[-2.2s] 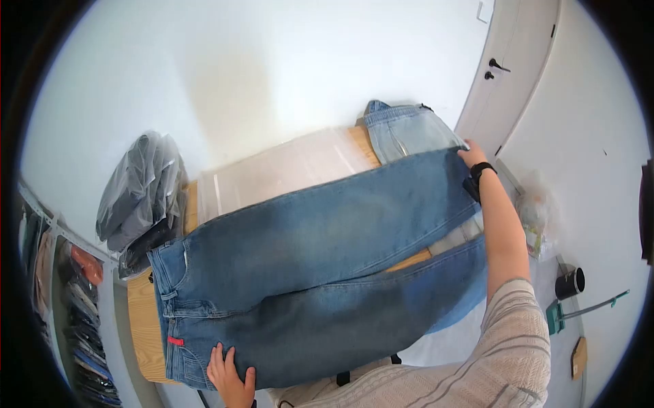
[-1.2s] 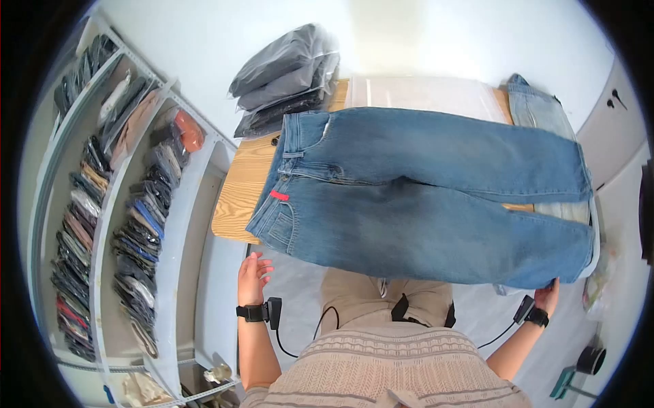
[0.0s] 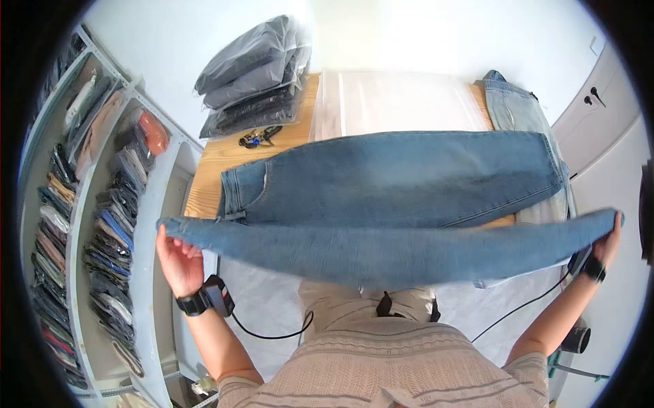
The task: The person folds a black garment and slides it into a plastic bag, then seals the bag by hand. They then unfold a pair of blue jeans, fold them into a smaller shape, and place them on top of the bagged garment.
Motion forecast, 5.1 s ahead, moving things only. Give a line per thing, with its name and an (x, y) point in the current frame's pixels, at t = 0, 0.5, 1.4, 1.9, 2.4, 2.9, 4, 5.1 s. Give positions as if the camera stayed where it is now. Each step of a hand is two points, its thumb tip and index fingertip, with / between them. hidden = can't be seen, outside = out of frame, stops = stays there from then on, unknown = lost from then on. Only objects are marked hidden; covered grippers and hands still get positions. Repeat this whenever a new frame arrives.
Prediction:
blue jeans with a red pocket: (388, 209) (401, 176) (433, 176) (403, 180) (347, 193) (351, 210) (301, 219) (305, 203)
left hand: (161, 226)/(170, 233) (210, 209)/(209, 199) (220, 218)/(229, 223) (229, 209)/(239, 206) (162, 160)/(172, 155) (231, 266)/(222, 254) (281, 274)/(261, 248) (288, 281)/(271, 254)
right hand: (617, 214)/(608, 210) (552, 170)/(545, 170) (559, 159)/(562, 160) (551, 171)/(554, 174) (574, 179)/(573, 180) (535, 234)/(542, 226) (321, 266)/(324, 256) (300, 148)/(308, 146)

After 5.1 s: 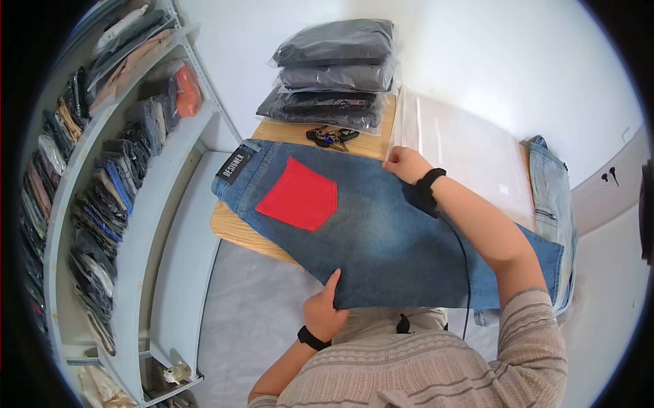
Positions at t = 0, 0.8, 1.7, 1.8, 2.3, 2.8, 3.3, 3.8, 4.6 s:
blue jeans with a red pocket: (383, 224) (392, 230) (430, 243) (432, 245) (445, 244) (455, 248) (461, 247) (465, 249) (438, 245)
left hand: (347, 300)/(339, 271) (343, 299)/(339, 274) (344, 296)/(340, 272) (347, 297)/(343, 272) (341, 299)/(339, 272) (333, 299)/(331, 272) (337, 306)/(340, 271) (337, 302)/(338, 270) (345, 299)/(344, 271)
right hand: (385, 165)/(390, 164) (454, 199)/(455, 190) (509, 221)/(507, 218) (508, 224)/(507, 222) (535, 242)/(533, 236) (559, 244)/(560, 246) (556, 249)/(556, 254) (560, 245)/(558, 255) (557, 282)/(551, 274)

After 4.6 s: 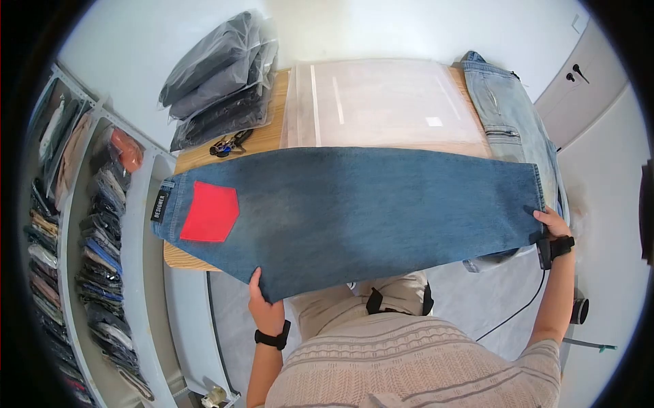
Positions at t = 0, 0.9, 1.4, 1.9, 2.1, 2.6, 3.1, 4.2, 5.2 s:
blue jeans with a red pocket: (347, 214) (381, 208) (365, 204) (374, 214) (351, 220) (333, 216) (333, 213) (330, 214) (327, 206)
left hand: (273, 292)/(259, 268) (265, 283)/(258, 252) (288, 285)/(283, 268) (291, 266)/(286, 247) (294, 266)/(292, 250) (293, 266)/(290, 248) (292, 266)/(294, 250) (292, 265)/(295, 249) (283, 252)/(285, 237)
right hand: (535, 212)/(527, 202) (580, 144)/(575, 128) (559, 190)/(549, 193) (558, 161)/(547, 154) (463, 200)/(469, 169) (399, 249)/(391, 210) (398, 249)/(389, 211) (396, 249)/(387, 212) (373, 244)/(371, 205)

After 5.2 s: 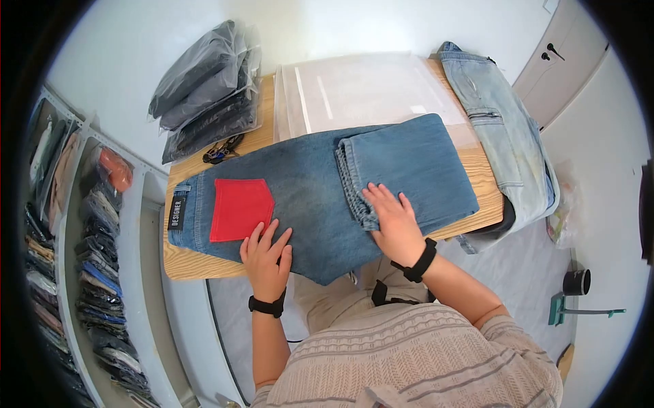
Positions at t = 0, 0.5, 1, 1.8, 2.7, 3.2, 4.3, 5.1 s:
blue jeans with a red pocket: (327, 197) (316, 200) (307, 206) (312, 205) (342, 197) (339, 192) (340, 185) (340, 184)
left hand: (288, 247)/(288, 232) (286, 246)/(287, 232) (246, 257)/(239, 240) (194, 226)/(201, 221) (298, 269)/(309, 254) (290, 258)/(295, 246) (291, 233)/(285, 230) (332, 251)/(325, 217)
right hand: (375, 229)/(369, 190) (357, 237)/(348, 200) (346, 244)/(338, 206) (351, 239)/(337, 210) (450, 226)/(447, 201) (406, 241)/(398, 229) (402, 217)/(406, 210) (406, 221)/(396, 199)

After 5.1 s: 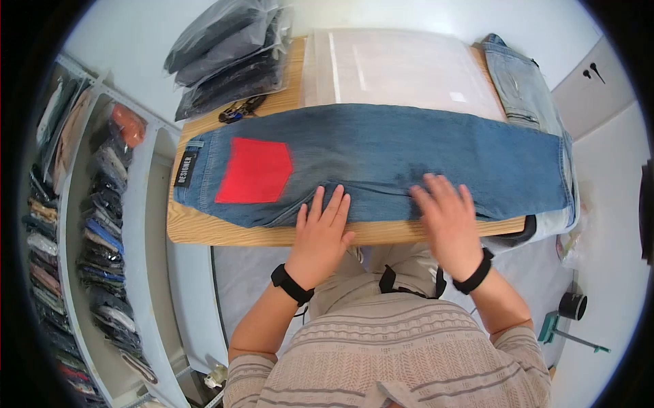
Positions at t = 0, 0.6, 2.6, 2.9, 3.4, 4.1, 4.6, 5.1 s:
blue jeans with a red pocket: (368, 163) (403, 164) (342, 167) (337, 166) (335, 168) (332, 166) (358, 160) (437, 162)
left hand: (348, 235)/(346, 198) (352, 231)/(350, 195) (352, 232)/(350, 197) (352, 232)/(348, 199) (353, 241)/(342, 191) (217, 232)/(211, 223) (218, 166)/(219, 153) (385, 215)/(413, 190)
right hand: (433, 216)/(427, 190) (463, 225)/(468, 210) (385, 210)/(380, 170) (376, 212)/(369, 173) (370, 210)/(365, 176) (365, 219)/(360, 184) (365, 219)/(364, 183) (367, 213)/(366, 189)

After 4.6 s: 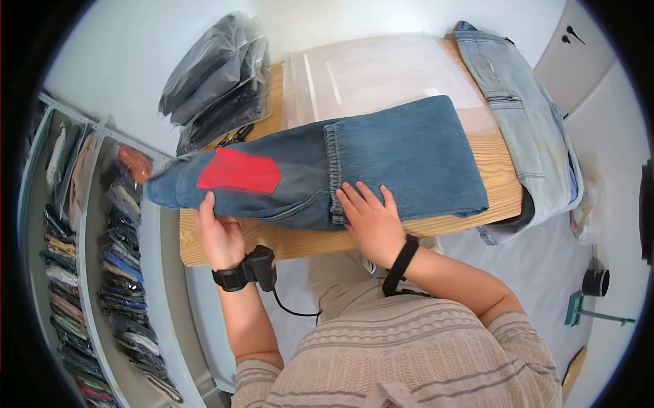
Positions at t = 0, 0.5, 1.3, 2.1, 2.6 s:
blue jeans with a red pocket: (332, 171) (406, 161) (393, 165) (410, 170) (538, 136)
left hand: (211, 193)/(211, 183) (357, 217)/(378, 190) (327, 237)/(349, 202) (351, 216)/(341, 182) (513, 176)/(498, 134)
right hand: (350, 225)/(342, 192) (350, 219)/(346, 197) (469, 160)/(468, 159) (481, 170)/(471, 159) (591, 159)/(584, 146)

